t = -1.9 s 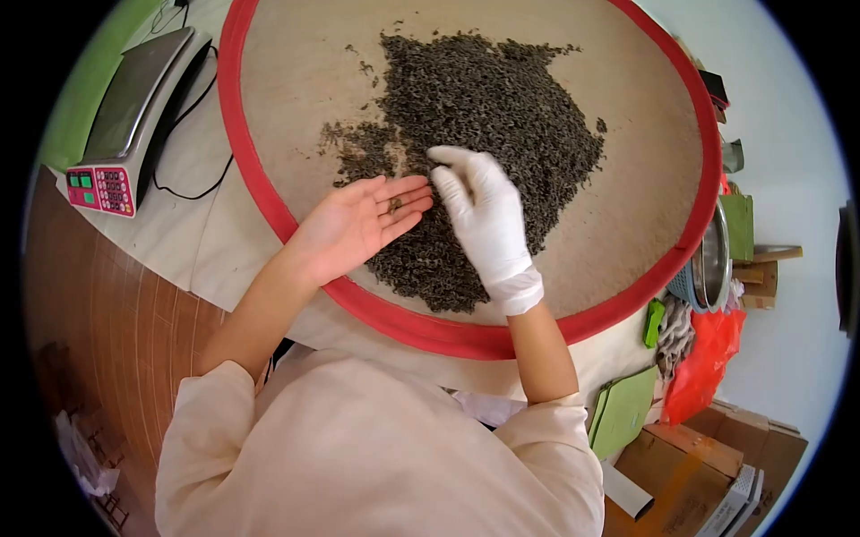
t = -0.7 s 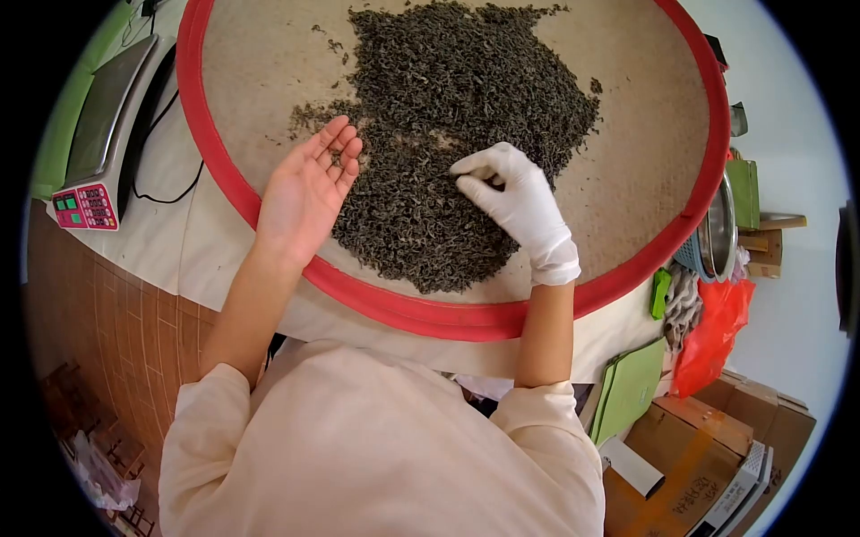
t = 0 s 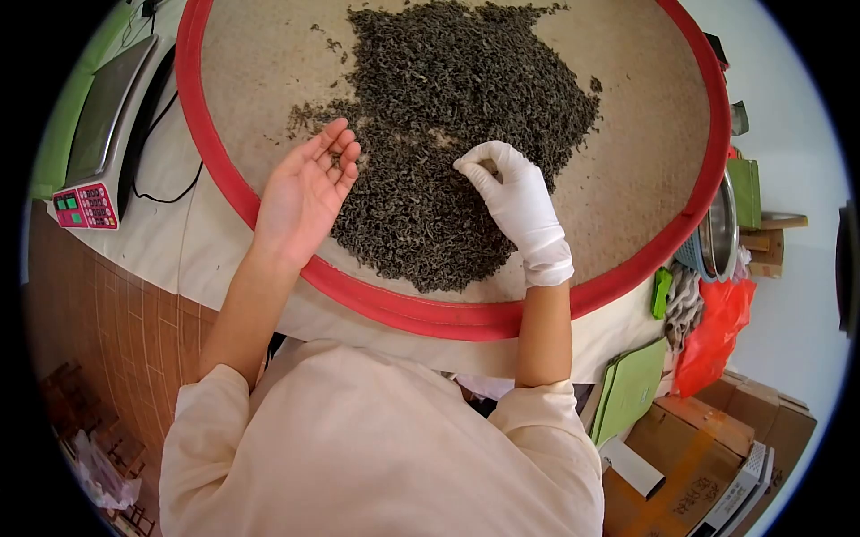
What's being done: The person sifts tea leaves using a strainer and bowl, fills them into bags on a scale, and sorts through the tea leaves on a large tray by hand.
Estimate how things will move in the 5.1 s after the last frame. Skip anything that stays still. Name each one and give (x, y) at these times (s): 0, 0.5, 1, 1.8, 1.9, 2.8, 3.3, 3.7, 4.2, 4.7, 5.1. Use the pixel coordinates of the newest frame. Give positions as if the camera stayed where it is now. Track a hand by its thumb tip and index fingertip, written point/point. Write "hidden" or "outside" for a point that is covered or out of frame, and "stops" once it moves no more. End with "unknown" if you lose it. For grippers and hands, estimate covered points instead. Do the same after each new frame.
small bunch of tea bits: (335, 160) (354, 171) (375, 184) (313, 160) (310, 159) (300, 167) (305, 166) (306, 166) (301, 169) (295, 164) (295, 166)
pile of dark tea leaves: (447, 129) (447, 129) (447, 129) (442, 128) (442, 129) (446, 133) (446, 133) (449, 132) (445, 135) (438, 135) (427, 137)
right hand: (462, 172)/(463, 167) (456, 179)/(464, 175) (440, 156)/(424, 164) (480, 177)/(446, 169) (464, 176)/(440, 164) (465, 240)/(472, 221) (496, 204)/(471, 208) (544, 182)/(536, 178) (518, 177)/(498, 159) (493, 183)/(493, 174) (475, 174)/(451, 153)

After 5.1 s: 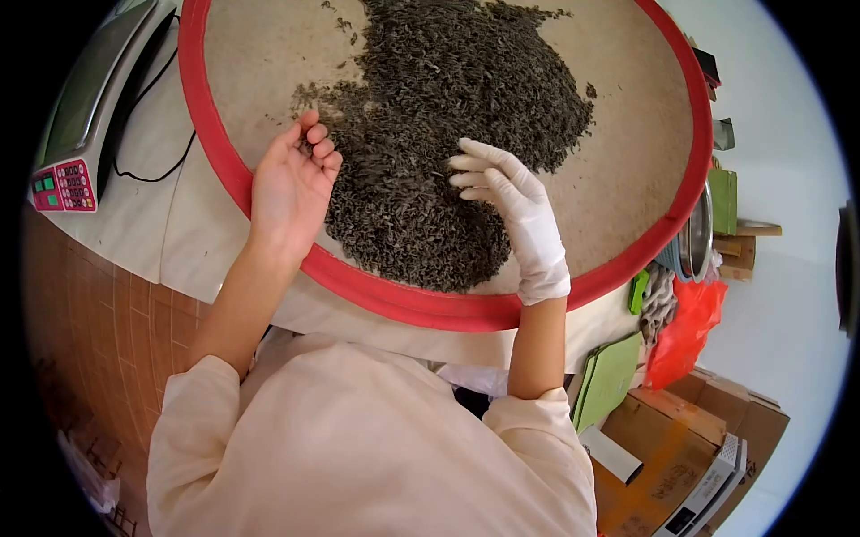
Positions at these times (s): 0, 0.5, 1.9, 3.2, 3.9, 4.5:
small bunch of tea bits: (305, 146) (306, 144) (311, 142) (379, 194) (294, 154) (293, 151)
left hand: (299, 123)/(314, 117) (298, 123)/(315, 116) (303, 121)/(319, 116) (383, 162)/(414, 169) (286, 132)/(299, 126) (285, 129)/(297, 131)
right hand: (490, 169)/(467, 147) (396, 223)/(401, 191) (473, 173)/(443, 158) (416, 189)/(428, 150) (497, 224)/(460, 204) (490, 207)/(489, 187)

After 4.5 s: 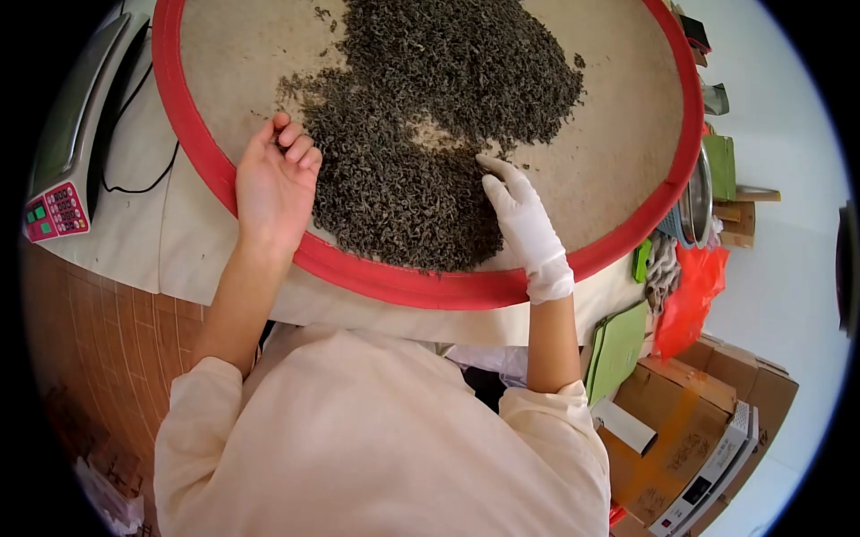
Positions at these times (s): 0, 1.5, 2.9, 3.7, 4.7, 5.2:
small bunch of tea bits: (281, 142) (306, 146) hidden (260, 142) (264, 144) (311, 148)
pile of dark tea leaves: (430, 110) (423, 95) (427, 93) (442, 92) (414, 91) (414, 91)
left hand: (271, 122)/(283, 122) (292, 122)/(307, 120) unknown
right hand: (487, 182)/(484, 162) (415, 94)/(407, 103) (488, 152)/(480, 112) (405, 199)/(373, 166) (363, 158)/(378, 142) (403, 130)/(396, 130)

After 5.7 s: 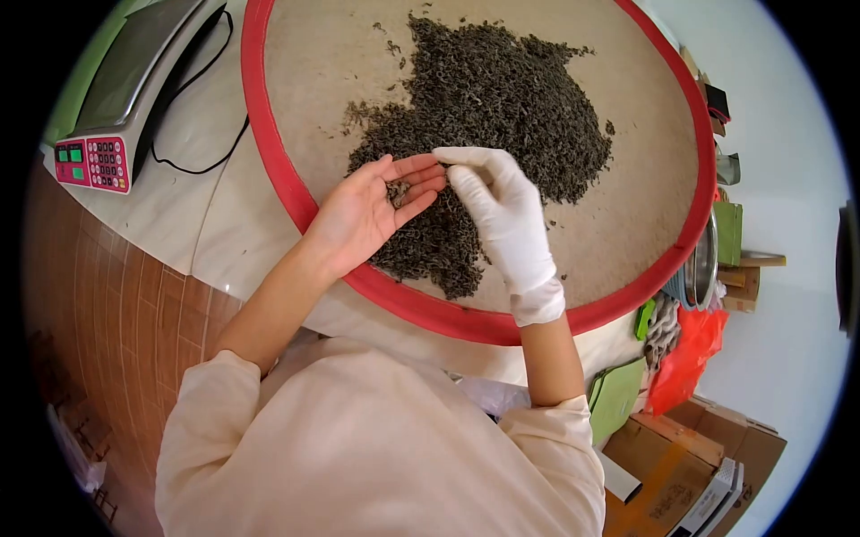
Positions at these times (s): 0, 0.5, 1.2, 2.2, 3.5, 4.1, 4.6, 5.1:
small bunch of tea bits: (396, 192) (321, 123) (324, 133) (319, 141) (331, 139) stops
pile of dark tea leaves: (478, 141) (484, 144) (476, 138) (480, 144) (490, 152) (491, 158) stops
left hand: (390, 153)/(430, 160) (301, 101)/(335, 82) (301, 113)/(327, 99) (300, 121)/(314, 114) (312, 117)/(330, 110) (316, 114)/(334, 108) unknown
right hand: (457, 173)/(449, 161) (384, 244)/(365, 207) (475, 171)/(471, 142) (375, 194)/(371, 142) (435, 232)/(426, 209) (520, 208)/(521, 201) (542, 199)/(516, 201) (529, 204)/(525, 191)

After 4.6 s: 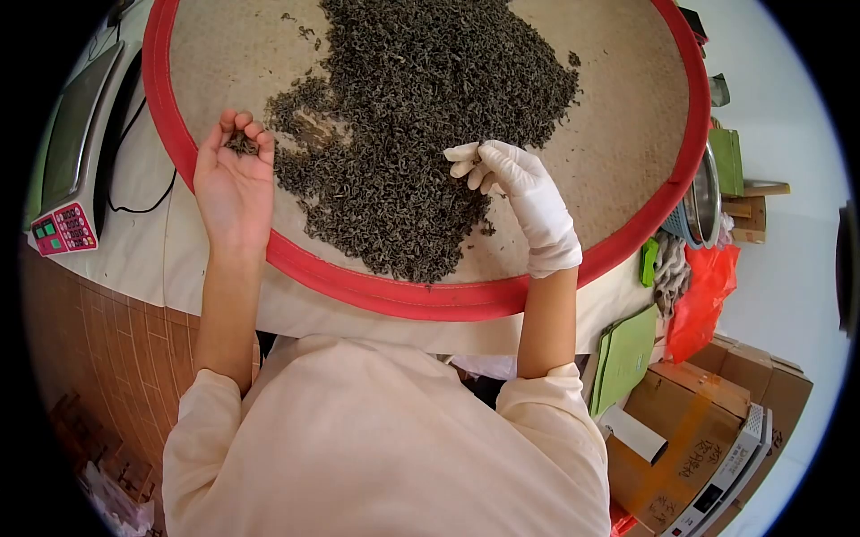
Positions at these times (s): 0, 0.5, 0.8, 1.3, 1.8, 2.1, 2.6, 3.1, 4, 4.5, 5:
small bunch of tea bits: (241, 143) (241, 143) (245, 144) (230, 146) (238, 143) (241, 142) (266, 146) (292, 151) (287, 152) stops
right hand: (482, 148)/(454, 157) (471, 157)/(466, 143) (407, 249)/(397, 176) (413, 199)/(403, 128) (467, 159)/(442, 138) (468, 150)/(454, 135) (411, 168)/(430, 167) (437, 133)/(416, 137) (448, 142)/(420, 127) (402, 184)/(396, 146) (407, 171)/(388, 125)

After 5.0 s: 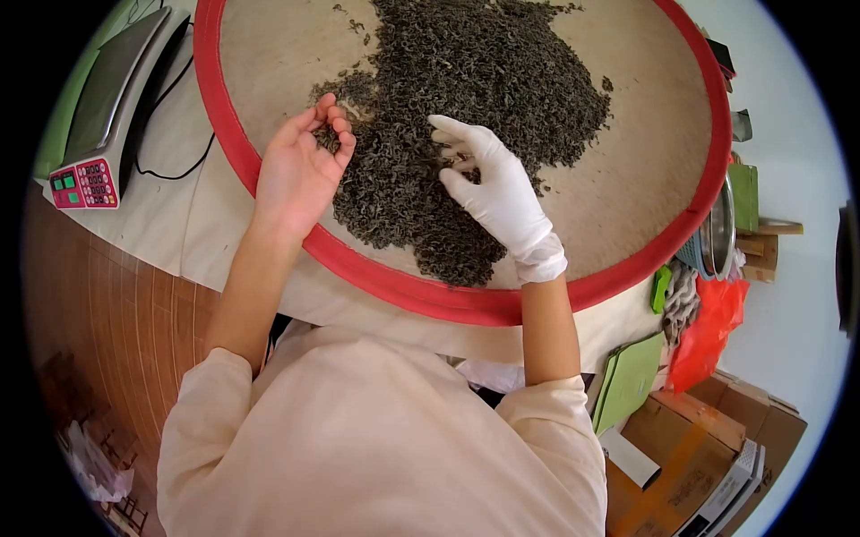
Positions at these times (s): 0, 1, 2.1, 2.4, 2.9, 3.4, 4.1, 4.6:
small bunch of tea bits: (327, 137) (305, 131) stops
left hand: (312, 110)/(331, 99) (285, 108)/(301, 100) stops
right hand: (448, 171)/(435, 125) (402, 206)/(398, 197) (551, 158)/(540, 148) (513, 165)/(524, 171) (394, 207)/(394, 188) (462, 151)/(441, 143) (511, 134)/(495, 114) (529, 148)/(501, 129)

